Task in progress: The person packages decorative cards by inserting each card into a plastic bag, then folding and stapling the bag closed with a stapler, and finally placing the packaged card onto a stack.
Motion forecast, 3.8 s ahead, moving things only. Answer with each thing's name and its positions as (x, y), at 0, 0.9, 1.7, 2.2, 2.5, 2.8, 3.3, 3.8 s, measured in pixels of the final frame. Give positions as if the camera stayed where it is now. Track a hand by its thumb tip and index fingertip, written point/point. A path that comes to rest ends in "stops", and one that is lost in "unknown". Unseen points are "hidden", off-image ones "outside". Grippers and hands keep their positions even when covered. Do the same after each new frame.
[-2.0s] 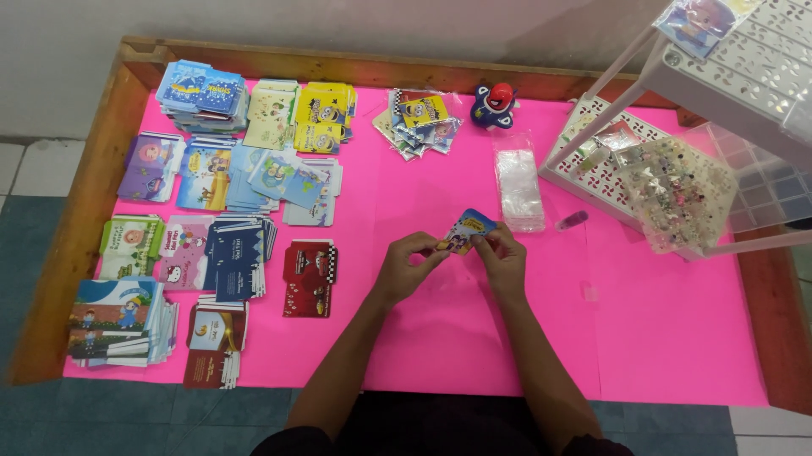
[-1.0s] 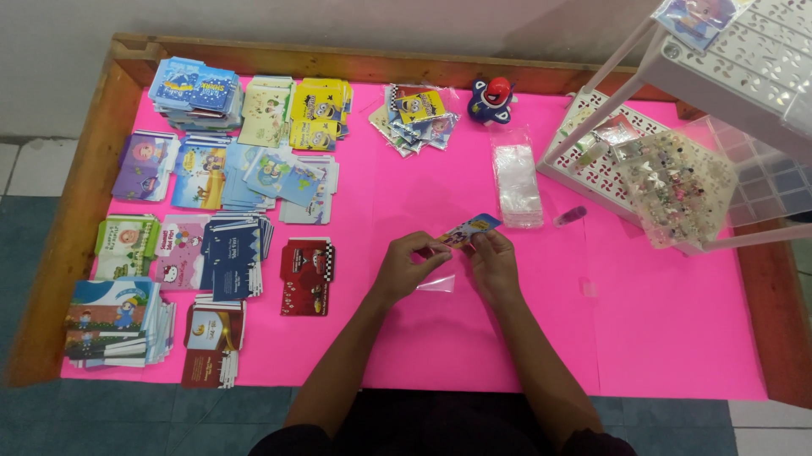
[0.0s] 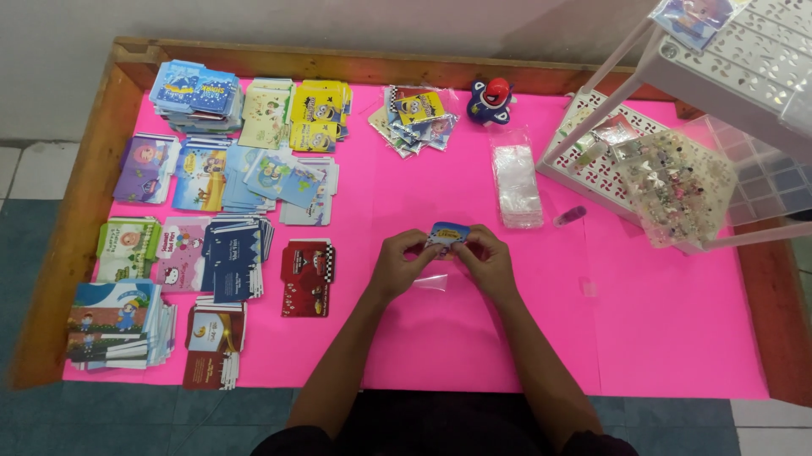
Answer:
blue and yellow cartoon card: (447, 238) (437, 263) (431, 249) (434, 138) (415, 115) (402, 103) stops
clear plastic bag: (434, 266) (436, 261) (431, 243) (436, 131) (418, 110) (407, 101) stops
left hand: (443, 251)/(437, 253) (444, 251)/(445, 242) (422, 235)/(412, 211) (418, 230)/(428, 228) (416, 231)/(429, 232) (414, 227)/(427, 229) (431, 239)/(437, 239) (410, 226)/(412, 217)
right hand: (449, 247)/(451, 244) (445, 257)/(450, 242) (446, 255)/(447, 256) (450, 146)/(449, 147) (437, 121)/(437, 123) (438, 179)/(433, 169) (448, 242)/(438, 237) (451, 240)/(442, 236)

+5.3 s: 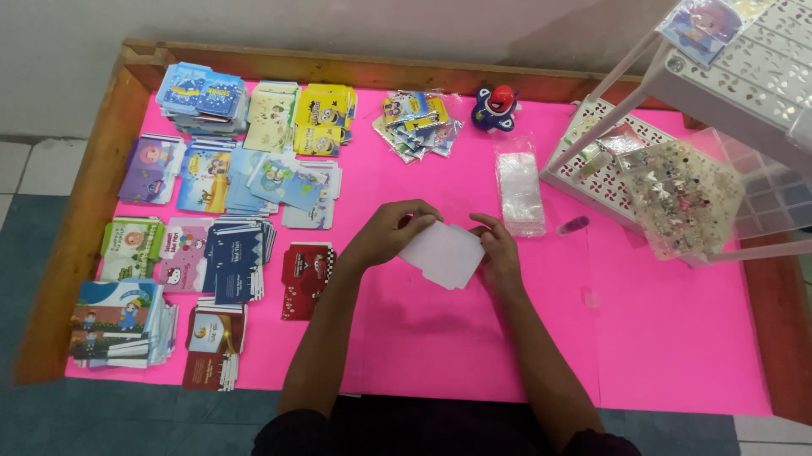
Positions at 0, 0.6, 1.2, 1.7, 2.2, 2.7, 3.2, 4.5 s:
cream illustrated card with white back: (443, 253) (436, 236) (439, 242) (434, 240) (433, 241) (451, 237) stops
left hand: (428, 216)/(438, 220) (454, 274)/(450, 257) (438, 281)/(435, 277) (434, 277)/(435, 267) (427, 267)/(430, 260) (438, 265)/(442, 267) (433, 271)/(438, 268) (434, 268)/(427, 268)
right hand: (485, 235)/(472, 215) (453, 256)/(469, 255) (451, 283)/(454, 279) (449, 274)/(451, 259) (469, 266)/(459, 257) (472, 264)/(453, 254) (453, 274)/(452, 269) (447, 268)/(449, 267)

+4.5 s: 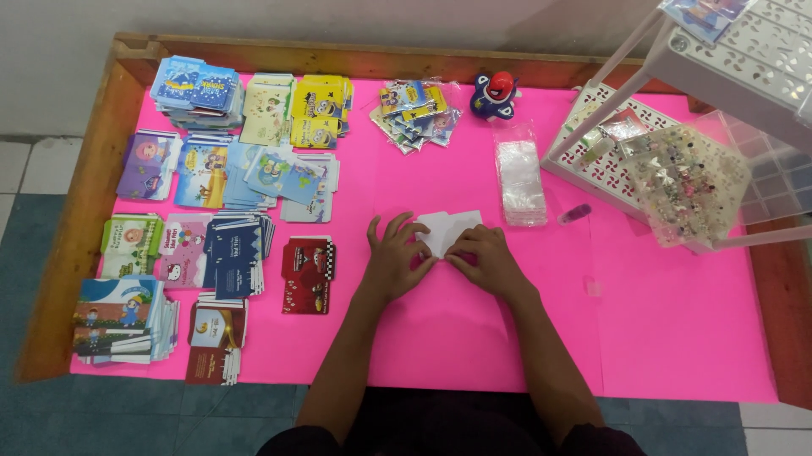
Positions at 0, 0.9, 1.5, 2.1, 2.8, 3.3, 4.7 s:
left hand: (433, 258)/(426, 258) (427, 259)/(419, 219) (426, 259)/(419, 220) (427, 246)/(415, 216) (427, 253)/(420, 233) (425, 255)/(419, 232) (427, 254)/(420, 240)
right hand: (446, 259)/(448, 257) (437, 256)/(444, 241) (449, 256)/(446, 245) (446, 255)/(445, 242) (447, 253)/(446, 244) (476, 234)/(476, 219) (454, 238)/(467, 206)

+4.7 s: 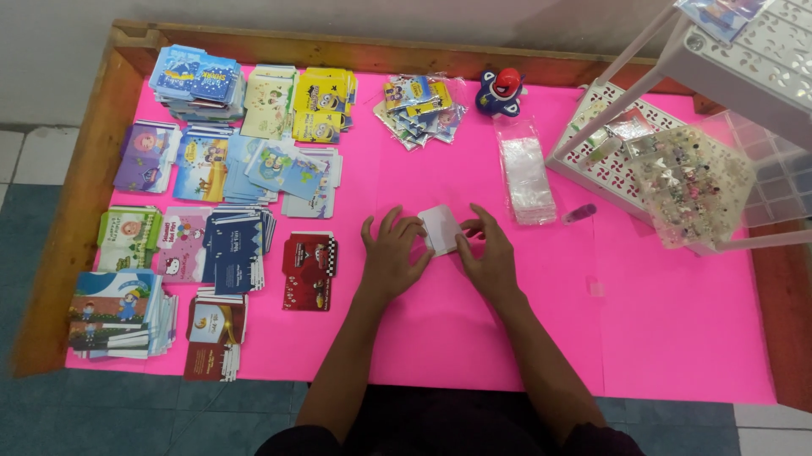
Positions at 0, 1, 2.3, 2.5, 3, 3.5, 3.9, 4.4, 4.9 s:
left hand: (431, 252)/(424, 238) (429, 249)/(428, 246) (435, 249)/(430, 232) (433, 250)/(430, 237) (437, 253)/(429, 236) (436, 249)/(430, 236) (434, 253)/(430, 236) (426, 241)/(426, 239) (411, 228)/(413, 224)
right hand: (459, 237)/(473, 204) (443, 251)/(437, 234) (450, 250)/(442, 232) (449, 251)/(442, 233) (457, 249)/(458, 244) (454, 246)/(454, 222) (461, 256)/(454, 206) (441, 253)/(442, 234) (443, 252)/(443, 240)

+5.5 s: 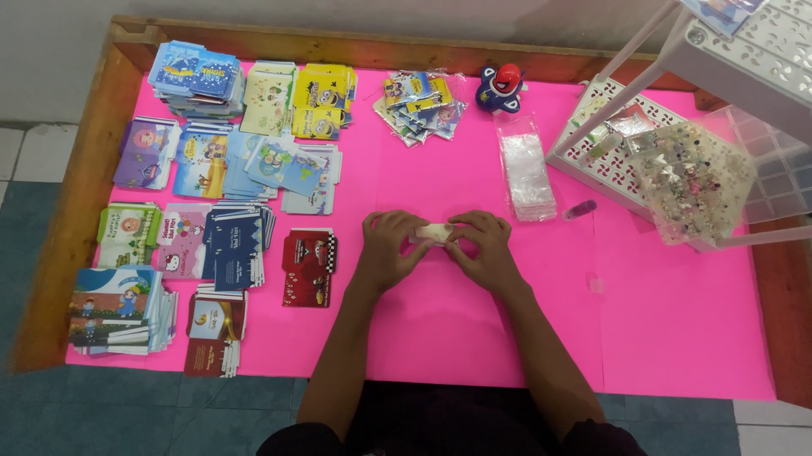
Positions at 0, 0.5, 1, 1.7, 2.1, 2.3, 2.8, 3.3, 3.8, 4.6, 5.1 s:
cream illustrated card with white back: (435, 233) (436, 249) (430, 236) (430, 236) (430, 236) (430, 234) (429, 237) (430, 242) (428, 242) (428, 242) (434, 236)
small purple stapler: (581, 209) (581, 209) (581, 209) (466, 247) (448, 256) (440, 263) (451, 254) (473, 243) (461, 238) (456, 231) (541, 199)
left hand: (432, 243)/(429, 224) (426, 244)/(430, 227) (413, 230)/(411, 221) (413, 230)/(411, 227) (413, 229)/(412, 227) (412, 228)/(412, 226) (413, 229)/(412, 226) (417, 230)/(416, 228) (417, 229)/(416, 228) (417, 230)/(416, 228) (436, 247)/(430, 213)
right hand: (445, 246)/(448, 243) (453, 237)/(449, 233) (572, 205)/(610, 195) (453, 260)/(459, 240) (439, 268)/(442, 248) (433, 273)/(434, 254) (440, 263)/(446, 245) (458, 249)/(462, 230) (448, 242)/(451, 228) (444, 235)/(447, 219) (528, 207)/(538, 195)

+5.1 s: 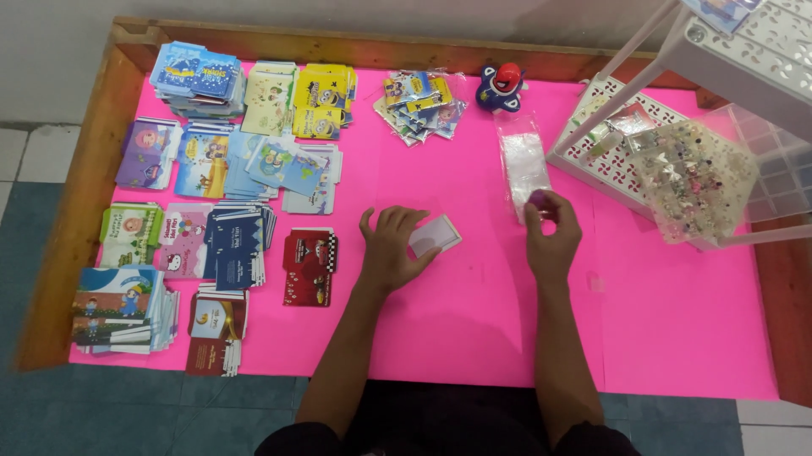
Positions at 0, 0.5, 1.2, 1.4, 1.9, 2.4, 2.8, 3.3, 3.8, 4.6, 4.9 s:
cream illustrated card with white back: (434, 237) (442, 237) (442, 240) (441, 240) (436, 239) (433, 239) (434, 243) (436, 233) (436, 226) (435, 221) (434, 220)
small purple stapler: (540, 200) (591, 205) (586, 208) stops
left hand: (435, 247)/(429, 214) (446, 255)/(443, 251) (436, 254)/(443, 243) (434, 254)/(443, 244) (429, 251)/(431, 236) (424, 252)/(427, 246) (425, 252)/(428, 253) (435, 247)/(433, 238) (431, 235)/(432, 258) (432, 233)/(424, 249) (431, 232)/(423, 248)
right hand: (527, 208)/(538, 196) (578, 207)/(591, 201) (564, 207)/(601, 195) (570, 203)/(626, 191) (445, 250)/(440, 225) (446, 255)/(440, 219) (446, 253)/(441, 218) (453, 242)/(457, 211) (438, 241)/(447, 211) (506, 211)/(514, 198) (521, 214)/(527, 207)

